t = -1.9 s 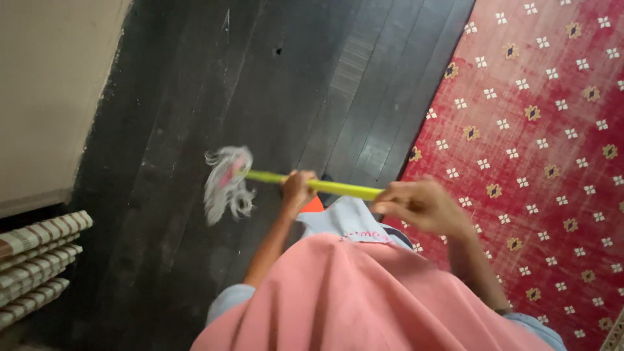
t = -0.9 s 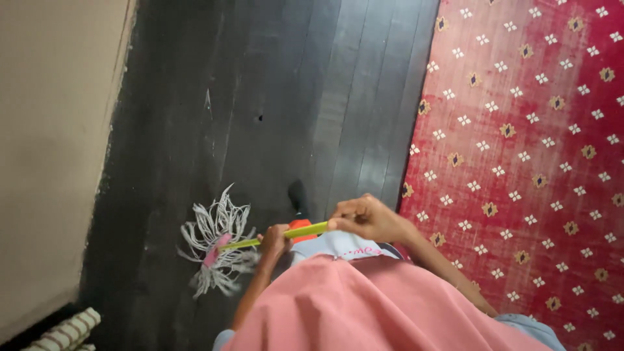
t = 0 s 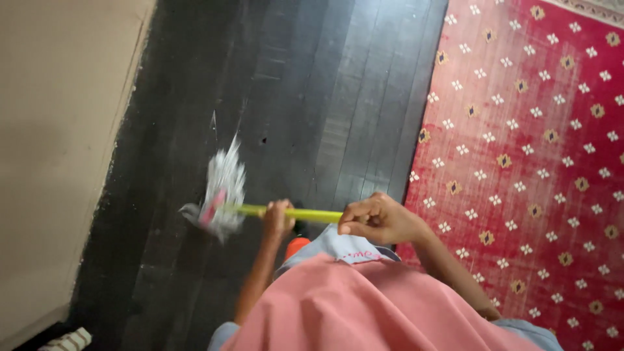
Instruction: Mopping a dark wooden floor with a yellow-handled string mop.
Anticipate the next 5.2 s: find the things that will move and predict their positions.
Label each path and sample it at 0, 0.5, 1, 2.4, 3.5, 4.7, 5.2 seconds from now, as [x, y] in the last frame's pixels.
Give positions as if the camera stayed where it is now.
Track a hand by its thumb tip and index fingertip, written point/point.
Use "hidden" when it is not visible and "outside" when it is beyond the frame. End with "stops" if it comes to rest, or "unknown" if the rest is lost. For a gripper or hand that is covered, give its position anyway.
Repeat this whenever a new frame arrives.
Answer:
yellow-handled string mop: [259, 211] [302, 203] [320, 191] [316, 317] [333, 295] [369, 230] [354, 182]
left hand: [292, 211]/[290, 210] [335, 205]/[334, 202] [341, 192]/[341, 193] [342, 281]/[338, 282] [361, 272]/[357, 269] [379, 221]/[377, 222] [382, 182]/[379, 180]
right hand: [343, 230]/[343, 232] [413, 223]/[409, 224] [421, 238]/[417, 239] [427, 329]/[423, 325] outside/[473, 347] [502, 232]/[499, 235] [502, 156]/[500, 160]

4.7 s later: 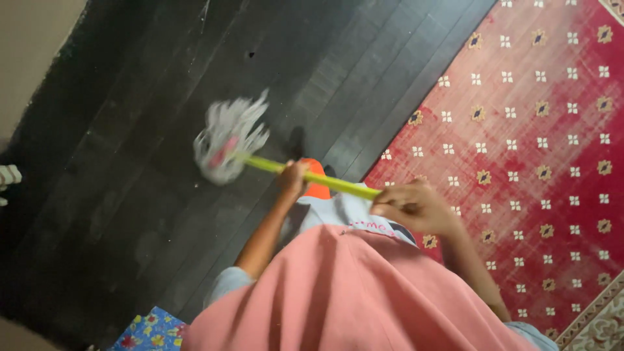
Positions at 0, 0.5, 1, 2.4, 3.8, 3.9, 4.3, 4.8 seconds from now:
yellow-handled string mop: [276, 168] [275, 108] [259, 2] [274, 45] [301, 61] [317, 38] outside [307, 118]
left hand: [309, 172]/[306, 172] [324, 133]/[321, 128] [306, 41]/[301, 50] [310, 97]/[308, 89] [333, 90]/[331, 92] [349, 82]/[344, 81] [419, 10]/[419, 1] [343, 136]/[337, 134]
right hand: [380, 209]/[378, 211] [405, 120]/[403, 125] [318, 68]/[319, 68] [383, 14]/[381, 16] outside/[426, 8] outside outside [442, 106]/[442, 111]

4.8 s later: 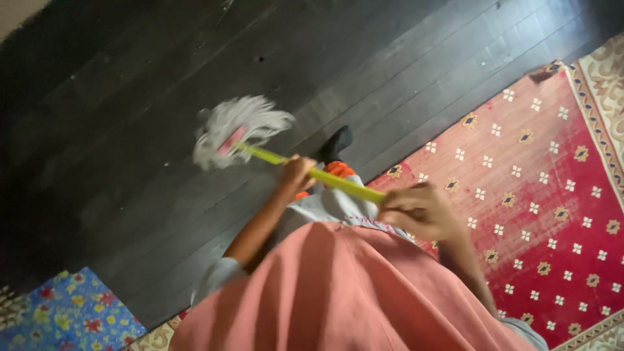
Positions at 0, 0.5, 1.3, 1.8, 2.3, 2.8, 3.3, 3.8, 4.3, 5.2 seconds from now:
yellow-handled string mop: [279, 161] [293, 171] [309, 163] [467, 109] [391, 125] [388, 100] outside [334, 89] [451, 58] [422, 51]
left hand: [315, 178]/[310, 174] [337, 187]/[334, 181] [332, 181]/[329, 180] [465, 142]/[461, 144] [393, 158]/[393, 151] [405, 136]/[401, 129] [443, 44]/[436, 42] [357, 117]/[350, 114] [456, 98]/[454, 95] [434, 95]/[435, 89]
right hand: [384, 216]/[384, 217] [420, 241]/[417, 240] [424, 217]/[421, 217] [566, 235]/[566, 232] [532, 207]/[532, 205] [565, 128]/[560, 130] [544, 59]/[551, 56] [467, 99]/[463, 101] [562, 157]/[561, 151] [598, 101]/[591, 100]

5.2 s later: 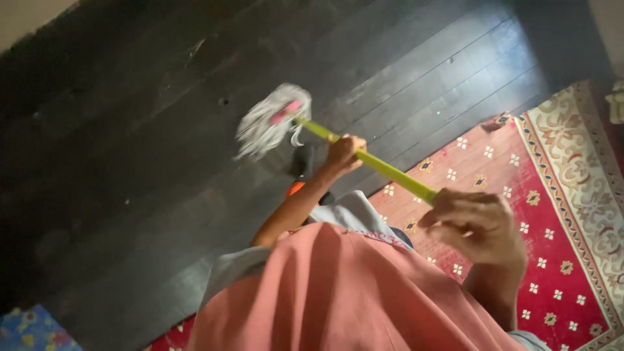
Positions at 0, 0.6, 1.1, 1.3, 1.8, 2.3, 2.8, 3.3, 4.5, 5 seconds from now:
yellow-handled string mop: [328, 136] [276, 117] [313, 89] [398, 17] outside outside outside outside [323, 49] [411, 14]
left hand: [361, 159]/[361, 155] [311, 146]/[306, 141] [346, 126]/[343, 117] [406, 83]/[408, 76] [364, 43]/[355, 52] [357, 18]/[344, 26] outside outside/[294, 7] [347, 94]/[338, 92] [402, 70]/[405, 66]
right hand: [429, 228]/[427, 225] [373, 173]/[372, 172] [449, 103]/[444, 104] [505, 67]/[505, 64] [456, 32]/[456, 32] outside outside outside [450, 52]/[447, 58] [417, 99]/[419, 95]

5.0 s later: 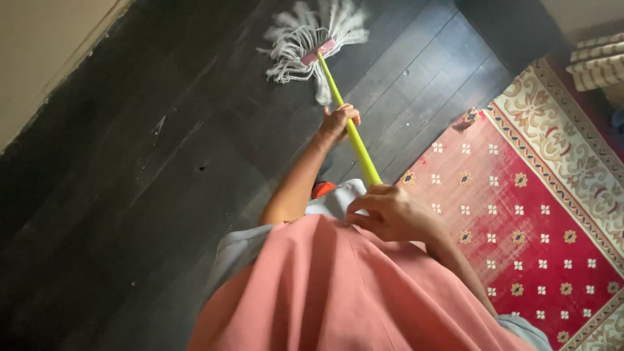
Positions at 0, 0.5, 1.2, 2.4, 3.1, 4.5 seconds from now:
yellow-handled string mop: [339, 100] [247, 226] [352, 164] [451, 167] [334, 198] [339, 108]
left hand: [352, 126]/[354, 124] [282, 226]/[280, 224] [361, 179]/[362, 179] [445, 184]/[442, 183] [342, 206]/[341, 206] [371, 140]/[369, 132]
right hand: [354, 219]/[354, 215] [334, 283]/[333, 281] [362, 299]/[363, 296] [515, 287]/[513, 284] [442, 233]/[439, 233] [480, 148]/[475, 147]

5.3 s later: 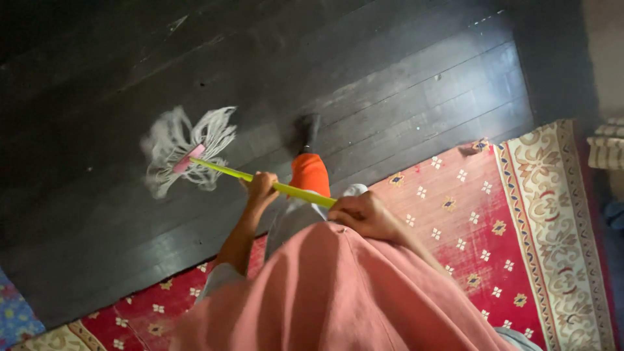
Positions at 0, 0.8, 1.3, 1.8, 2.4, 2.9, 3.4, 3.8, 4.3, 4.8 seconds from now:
yellow-handled string mop: [247, 177] [257, 80] [152, 97] outside [183, 19] outside outside outside outside outside
left hand: [280, 182]/[276, 183] [301, 112]/[300, 109] [211, 118]/[208, 120] [301, 49]/[295, 48] [239, 61]/[229, 65] outside [245, 9]/[235, 10] outside outside outside
right hand: [333, 217]/[333, 215] [308, 169]/[309, 165] [204, 126]/[208, 125] [248, 98]/[246, 91] [261, 21]/[258, 22] outside outside outside outside outside

